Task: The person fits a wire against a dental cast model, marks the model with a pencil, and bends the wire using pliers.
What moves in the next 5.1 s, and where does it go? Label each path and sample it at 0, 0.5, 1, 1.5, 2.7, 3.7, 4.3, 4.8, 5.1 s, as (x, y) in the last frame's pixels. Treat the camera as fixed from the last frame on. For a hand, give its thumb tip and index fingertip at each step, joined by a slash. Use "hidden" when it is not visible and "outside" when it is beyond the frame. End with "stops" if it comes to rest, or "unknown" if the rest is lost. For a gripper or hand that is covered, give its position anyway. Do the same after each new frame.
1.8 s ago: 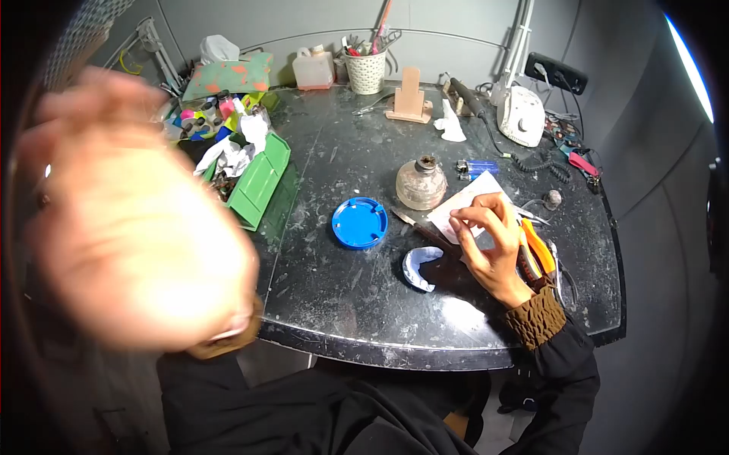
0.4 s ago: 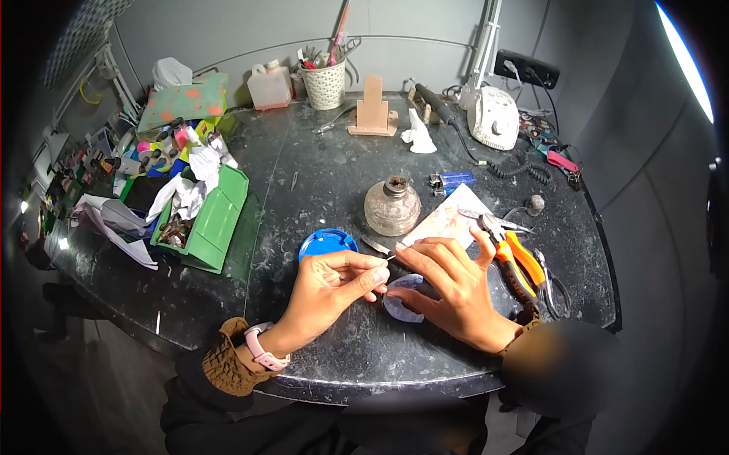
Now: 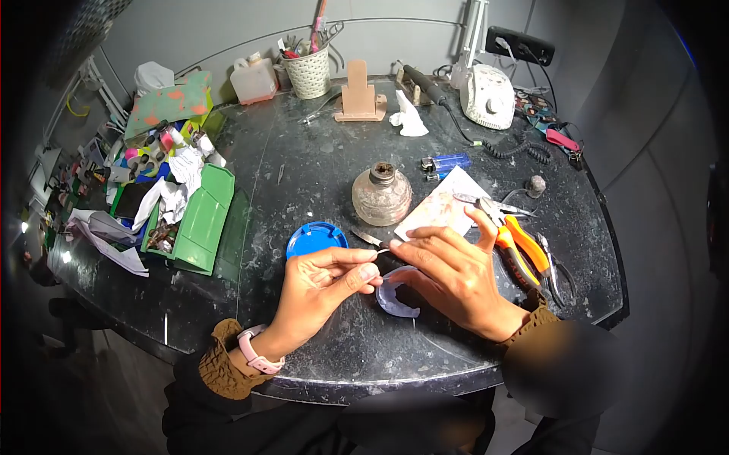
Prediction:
pale blue dental cast: (390, 296) (389, 293) (373, 272) (386, 288) (387, 294) (395, 313) stops
thin curved metal wire: (383, 251) (409, 271) (405, 272) (411, 285) hidden hidden hidden hidden hidden
left hand: (370, 275)/(374, 254) (405, 322)/(400, 265) (376, 291)/(376, 246) (370, 279)/(393, 262) (375, 291)/(397, 274) (384, 305)/(403, 298) (384, 304)/(408, 288) (385, 306)/(407, 287) (386, 308)/(404, 280)
right hand: (401, 277)/(399, 241) (416, 283)/(407, 238) (409, 317)/(403, 240) (403, 314)/(401, 245) (398, 329)/(396, 251) (396, 320)/(397, 282) (396, 326)/(400, 277) (399, 325)/(404, 278) (399, 325)/(406, 283)

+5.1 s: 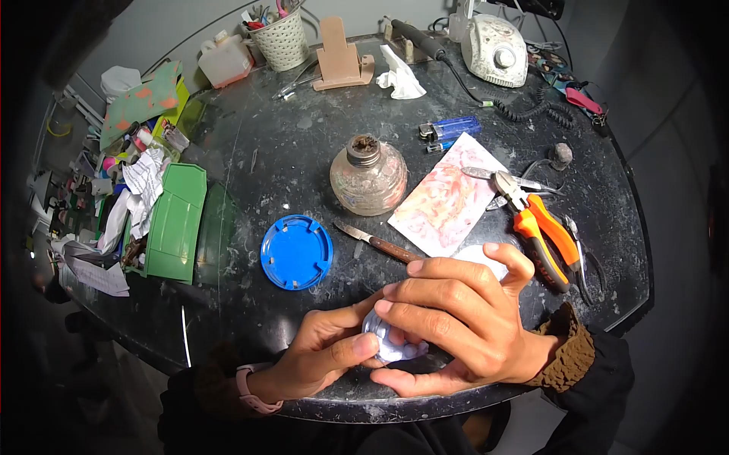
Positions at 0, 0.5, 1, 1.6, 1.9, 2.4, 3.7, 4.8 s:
pale blue dental cast: (385, 337) (378, 303) (379, 304) (377, 293) (386, 328) (386, 328) (386, 328) (373, 307)
thin curved metal wire: hidden (395, 265) (393, 267) (367, 281) (369, 310) (370, 314) (384, 275) hidden
left hand: (371, 338)/(400, 290) (361, 328)/(386, 275) (360, 326)/(386, 276) (364, 309)/(378, 262) (370, 316)/(380, 287) (354, 313)/(357, 304) (374, 319)/(369, 281) (345, 302)/(375, 259)
right hand: (387, 364)/(395, 311) (389, 358)/(401, 341) (389, 351)/(408, 344) (397, 334)/(420, 343) (412, 329)/(422, 338) (403, 330)/(399, 323) (406, 302)/(410, 253) (383, 346)/(385, 278)

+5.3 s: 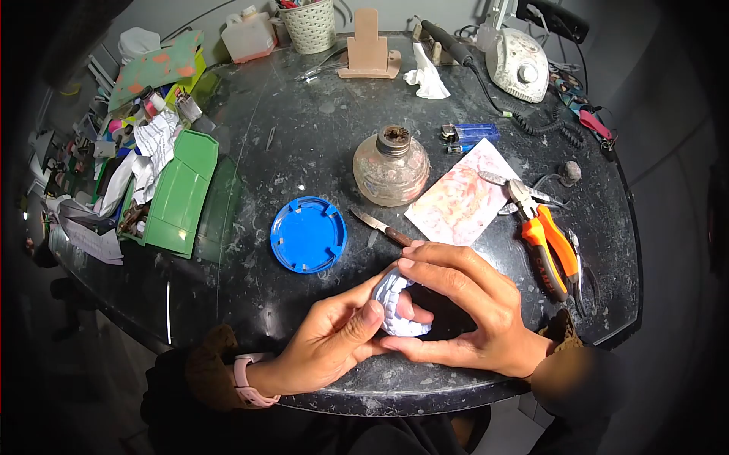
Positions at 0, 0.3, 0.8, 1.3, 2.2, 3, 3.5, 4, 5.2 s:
pale blue dental cast: (392, 303) (391, 303) (393, 317) (395, 317) (397, 321) (392, 299) (395, 322) (397, 330) (401, 310)
left hand: (371, 302)/(407, 276) (379, 307)/(410, 279) (385, 321)/(413, 281) (386, 321)/(412, 279) (390, 325)/(420, 306) (377, 317)/(404, 268) (386, 331)/(416, 282) (387, 338)/(421, 285) (385, 305)/(419, 307)
right hand: (396, 335)/(407, 268) (396, 337)/(407, 269) (397, 344)/(403, 294) (402, 338)/(412, 298) (397, 351)/(411, 293) (407, 354)/(425, 335) (402, 355)/(421, 311) (405, 347)/(419, 302) (447, 299)/(434, 286)

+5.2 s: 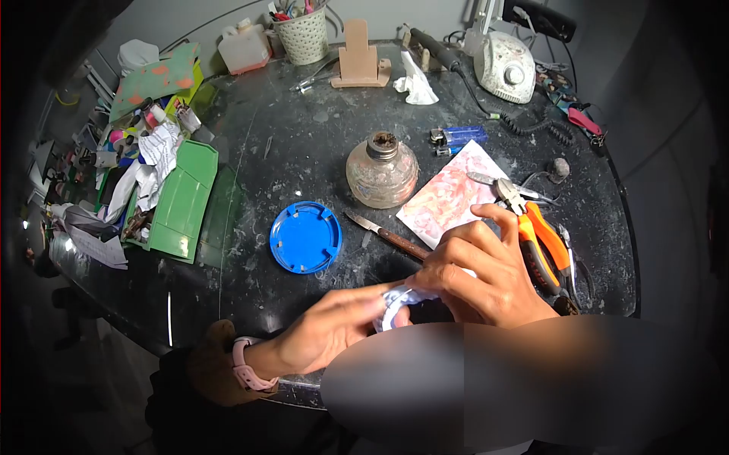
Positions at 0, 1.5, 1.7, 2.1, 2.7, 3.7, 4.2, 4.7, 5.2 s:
pale blue dental cast: (394, 305) (396, 323) (396, 323) (396, 323) (396, 323) (409, 312) (390, 282) (393, 287) (395, 292)
thin curved metal wire: (401, 293) outside outside outside hidden (493, 377) (398, 279) (389, 286) (392, 287)
left hand: (378, 299)/(412, 302) outside outside outside outside (416, 326)/(414, 299) (374, 274)/(405, 250) (380, 284)/(406, 259) (384, 282)/(410, 268)
right hand: (437, 293)/(424, 279) outside outside outside outside/(487, 431) (446, 390)/(481, 328) (413, 327)/(417, 240) (410, 327)/(410, 251) (407, 331)/(410, 257)

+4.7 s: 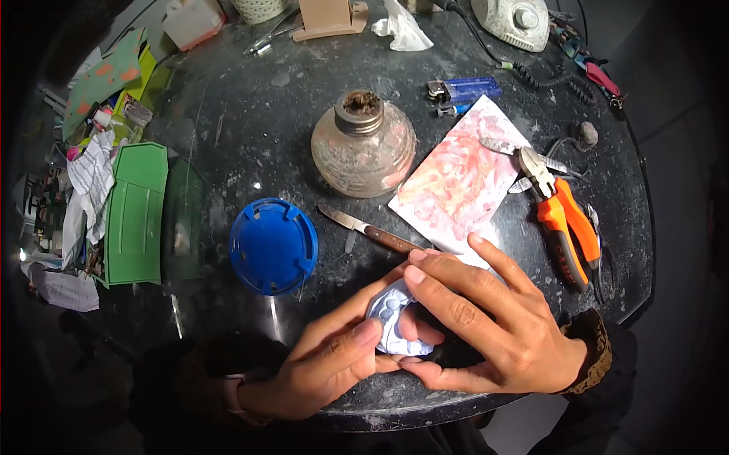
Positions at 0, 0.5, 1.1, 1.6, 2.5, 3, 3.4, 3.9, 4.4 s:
pale blue dental cast: (391, 318) (393, 326) (394, 325) (395, 328) (401, 335) (401, 336) (401, 336) (413, 326) (414, 339)
thin curved metal wire: (385, 318) (389, 319) (390, 319) (393, 323) (398, 331) (398, 329) (398, 329) (423, 314) (437, 380)
left hand: (373, 324)/(406, 269) (377, 326)/(411, 278) (382, 331)/(406, 276) (398, 346)/(414, 288) (395, 350)/(417, 288) (393, 349)/(418, 290) (396, 349)/(419, 287) (398, 352)/(425, 291) (397, 361)/(424, 297)
right hand: (416, 365)/(412, 277) (412, 370)/(412, 283) (409, 373)/(413, 282) (393, 373)/(407, 313) (397, 380)/(427, 307) (391, 370)/(422, 309) (392, 369)/(421, 313) (455, 337)/(497, 248) (565, 170)/(578, 161)

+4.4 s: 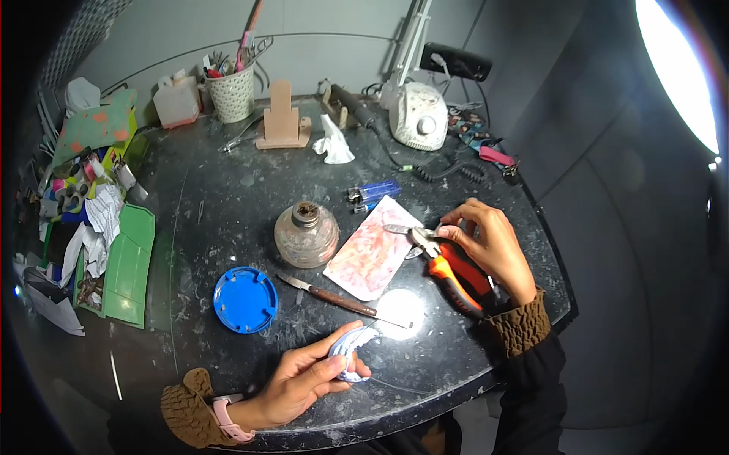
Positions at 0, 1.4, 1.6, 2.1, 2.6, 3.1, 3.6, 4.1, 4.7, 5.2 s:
thin curved metal wire: (371, 378) hidden hidden (349, 339) (348, 339) (348, 338) (347, 337) hidden hidden hidden
short blue pencil: (364, 207) (394, 199) (395, 250) (383, 277) (391, 337) (390, 341) (408, 296) (400, 351) (386, 358) (386, 356)
pink-stained white card: (374, 249) (381, 242) (385, 233) stops
orange-handled cutting pliers: (450, 268) (455, 243) stops
right hand: (441, 235)/(454, 227) (399, 187)/(390, 174) (399, 247)/(378, 247) (380, 278)/(364, 280) (372, 354)/(364, 332) (365, 358)/(362, 342) (393, 320)/(388, 294) (373, 362)/(369, 348) (367, 372)/(361, 356) (367, 370)/(363, 353)

